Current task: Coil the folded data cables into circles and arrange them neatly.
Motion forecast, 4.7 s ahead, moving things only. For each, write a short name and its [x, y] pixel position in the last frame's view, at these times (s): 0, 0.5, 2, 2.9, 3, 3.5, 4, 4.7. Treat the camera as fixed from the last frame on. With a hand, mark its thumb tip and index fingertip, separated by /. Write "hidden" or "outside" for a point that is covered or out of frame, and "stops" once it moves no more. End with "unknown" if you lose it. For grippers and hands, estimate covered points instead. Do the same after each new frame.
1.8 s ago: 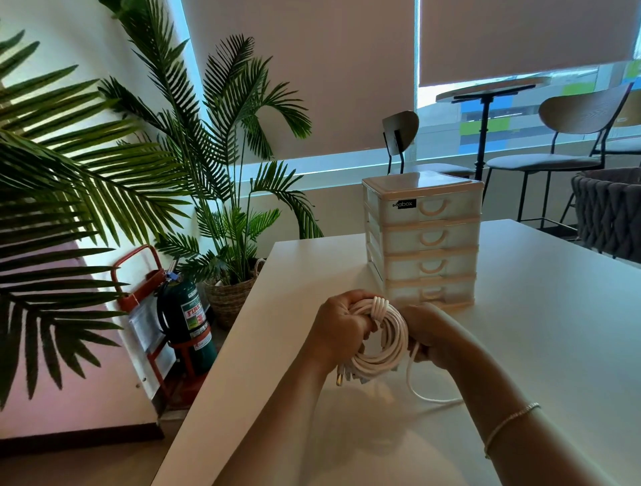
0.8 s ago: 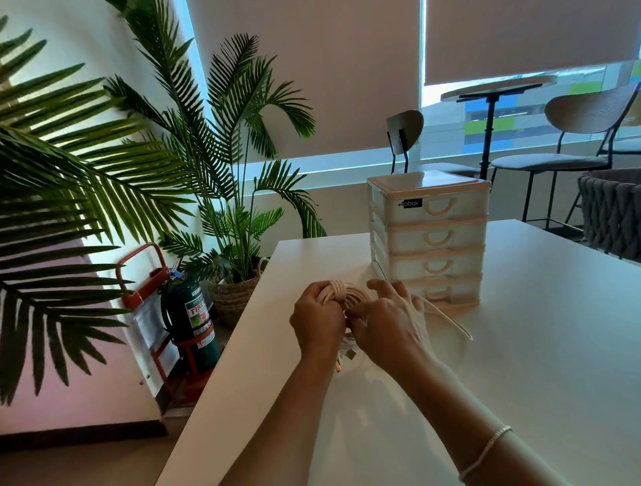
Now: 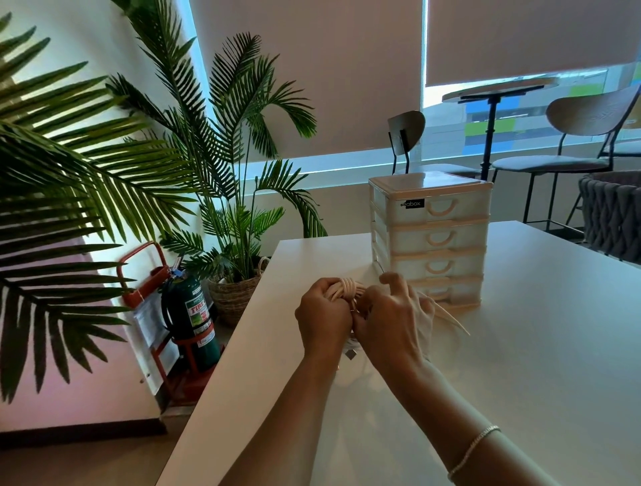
coiled bundle of white data cables: [353, 313] [349, 311] [307, 303] [362, 338] [370, 339] [386, 330] [374, 319] [362, 310]
left hand: [335, 300]/[344, 281] [333, 301]/[342, 278] [290, 294]/[298, 273] [360, 322]/[377, 312] [372, 326]/[385, 311] [395, 319]/[399, 278] [380, 304]/[385, 279] [371, 292]/[368, 270]
right hand: [351, 332]/[358, 321] [354, 344]/[359, 325] [357, 316]/[359, 320] [428, 258]/[436, 251] [428, 257]/[436, 248] [398, 291]/[407, 294] [392, 283]/[387, 275] [367, 300]/[368, 281]

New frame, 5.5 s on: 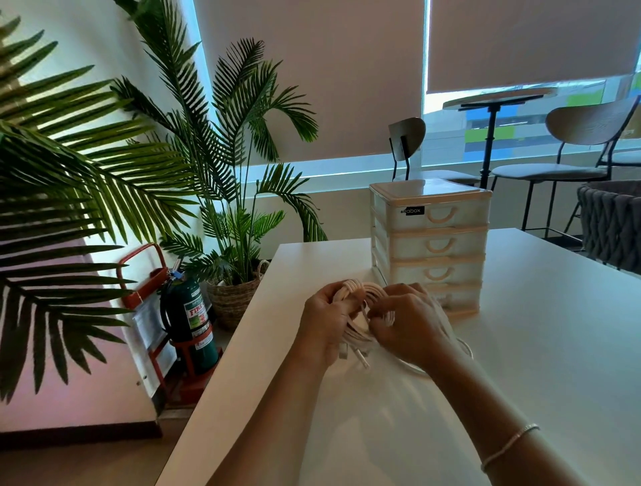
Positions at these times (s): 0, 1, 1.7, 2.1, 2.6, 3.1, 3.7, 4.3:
coiled bundle of white data cables: [362, 316] [341, 304] [359, 324] [393, 343] [394, 331] [367, 321] [370, 315] [359, 319]
left hand: [362, 292]/[362, 283] [333, 288]/[336, 259] [359, 312]/[365, 287] [399, 325]/[405, 301] [395, 311]/[399, 290] [366, 295]/[359, 277] [369, 295]/[373, 273] [353, 309]/[369, 273]
right hand: [370, 311]/[361, 310] [377, 303]/[385, 313] [422, 239]/[426, 238] [419, 244]/[427, 244] [408, 307]/[408, 316] [375, 293]/[377, 292] [362, 304]/[370, 318] [400, 272]/[402, 282]

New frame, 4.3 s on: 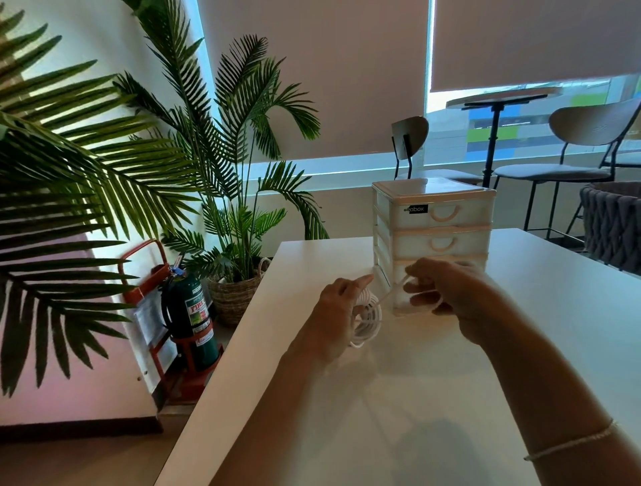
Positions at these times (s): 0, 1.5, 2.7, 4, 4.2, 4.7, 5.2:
coiled bundle of white data cables: [362, 317] [393, 323] [375, 316] [372, 338] [388, 353] [404, 343] [380, 320]
left hand: [356, 307]/[372, 272] [394, 310]/[397, 279] [375, 289]/[377, 275] [389, 317]/[386, 296] [408, 346]/[406, 315] [412, 336]/[417, 288] [386, 300]/[375, 271]
right hand: [404, 270]/[406, 280] [401, 293]/[413, 303] [365, 310]/[370, 314] [442, 250]/[430, 265] [446, 252]/[437, 263] [411, 295]/[403, 296] [408, 277]/[408, 276]

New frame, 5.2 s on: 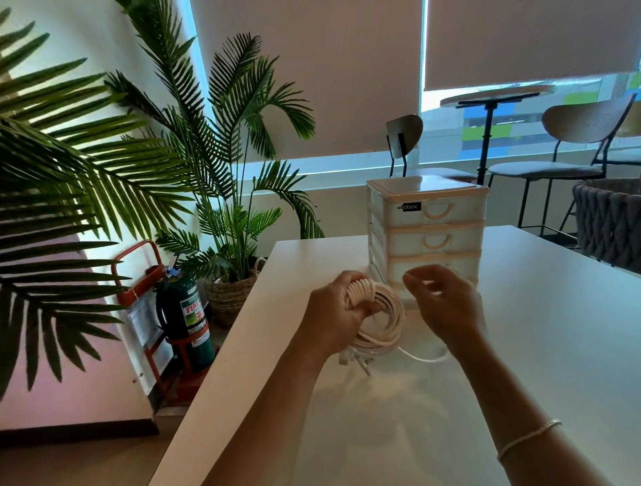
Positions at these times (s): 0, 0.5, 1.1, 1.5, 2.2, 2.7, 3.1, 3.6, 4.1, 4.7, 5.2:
coiled bundle of white data cables: [374, 318] [368, 309] [364, 312] [375, 326] [377, 342] [397, 362] [404, 363] [403, 343] [368, 310] [375, 308] [373, 330]
left hand: [379, 298]/[369, 269] [383, 285]/[360, 271] [378, 296]/[366, 276] [387, 307]/[380, 283] [398, 326]/[392, 301] [422, 347]/[399, 322] [423, 327]/[408, 325] [418, 332]/[408, 298] [373, 283]/[354, 271] [384, 291]/[373, 270] [394, 312]/[385, 293]
right hand: [402, 274]/[402, 274] [362, 303]/[372, 298] [363, 308]/[373, 320] [378, 284]/[376, 297] [412, 261]/[417, 287] [398, 264]/[407, 290] [395, 271]/[407, 302] [400, 278]/[402, 307] [369, 301]/[375, 287] [372, 306]/[372, 314] [388, 290]/[382, 308]

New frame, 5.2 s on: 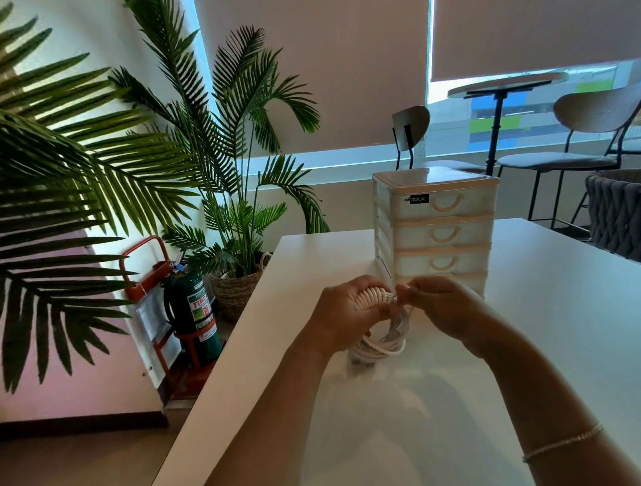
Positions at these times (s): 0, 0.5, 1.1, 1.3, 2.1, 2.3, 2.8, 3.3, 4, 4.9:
coiled bundle of white data cables: [380, 325] [385, 337] [385, 330] [385, 329] [384, 333] [383, 333] [383, 329] [381, 318] [379, 323] [385, 302]
left hand: [401, 307]/[391, 287] [406, 328]/[397, 296] [401, 309]/[389, 293] [404, 309]/[389, 290] [404, 314]/[389, 298] [403, 313]/[390, 295] [401, 308]/[388, 291] [387, 300]/[379, 279] [387, 288]/[391, 283] [405, 282]/[384, 289]
right hand: [394, 284]/[389, 303] [397, 283]/[389, 288] [390, 287]/[396, 304] [391, 292]/[396, 304] [401, 325]/[400, 323] [400, 321]/[400, 320] [397, 321]/[393, 319] [393, 312]/[387, 313] [389, 278]/[384, 307] [394, 268]/[381, 274]

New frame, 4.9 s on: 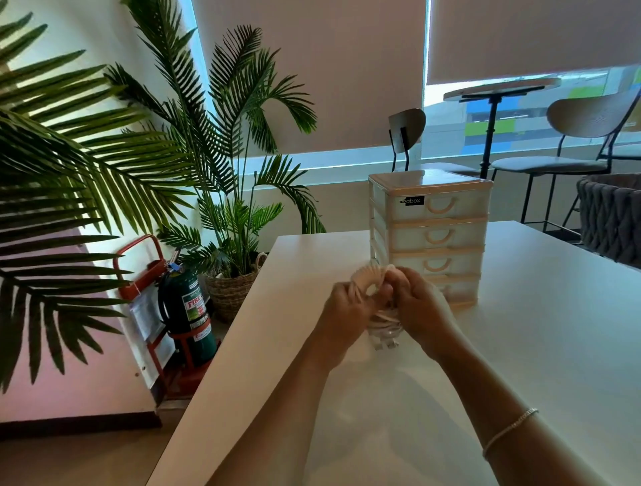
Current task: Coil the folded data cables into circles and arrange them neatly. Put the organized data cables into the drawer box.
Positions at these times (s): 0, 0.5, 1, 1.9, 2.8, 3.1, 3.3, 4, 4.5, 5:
coiled bundle of white data cables: [381, 302] [423, 329] [467, 393] [467, 391] [467, 391] [467, 391] [467, 391] [488, 361] [458, 288] [451, 304]
small translucent plastic drawer: [452, 292] [452, 292] [452, 292] [452, 292] [441, 299] [458, 313] [468, 315] stops
left hand: [400, 282]/[379, 289] [424, 321]/[421, 320] [445, 357]/[421, 363] [433, 303]/[405, 298] [434, 201]/[429, 176] [439, 207]/[427, 174] [455, 218]/[428, 183] [507, 371]/[510, 361] [442, 280]/[463, 282] [448, 292]/[441, 294]
right hand: [390, 269]/[377, 274] [424, 296]/[422, 315] [474, 344]/[481, 383] [469, 319]/[488, 330] [455, 308]/[448, 307] [460, 327]/[462, 339] [458, 354]/[494, 382] [506, 323]/[509, 339] [463, 270]/[466, 278] [447, 289]/[444, 290]

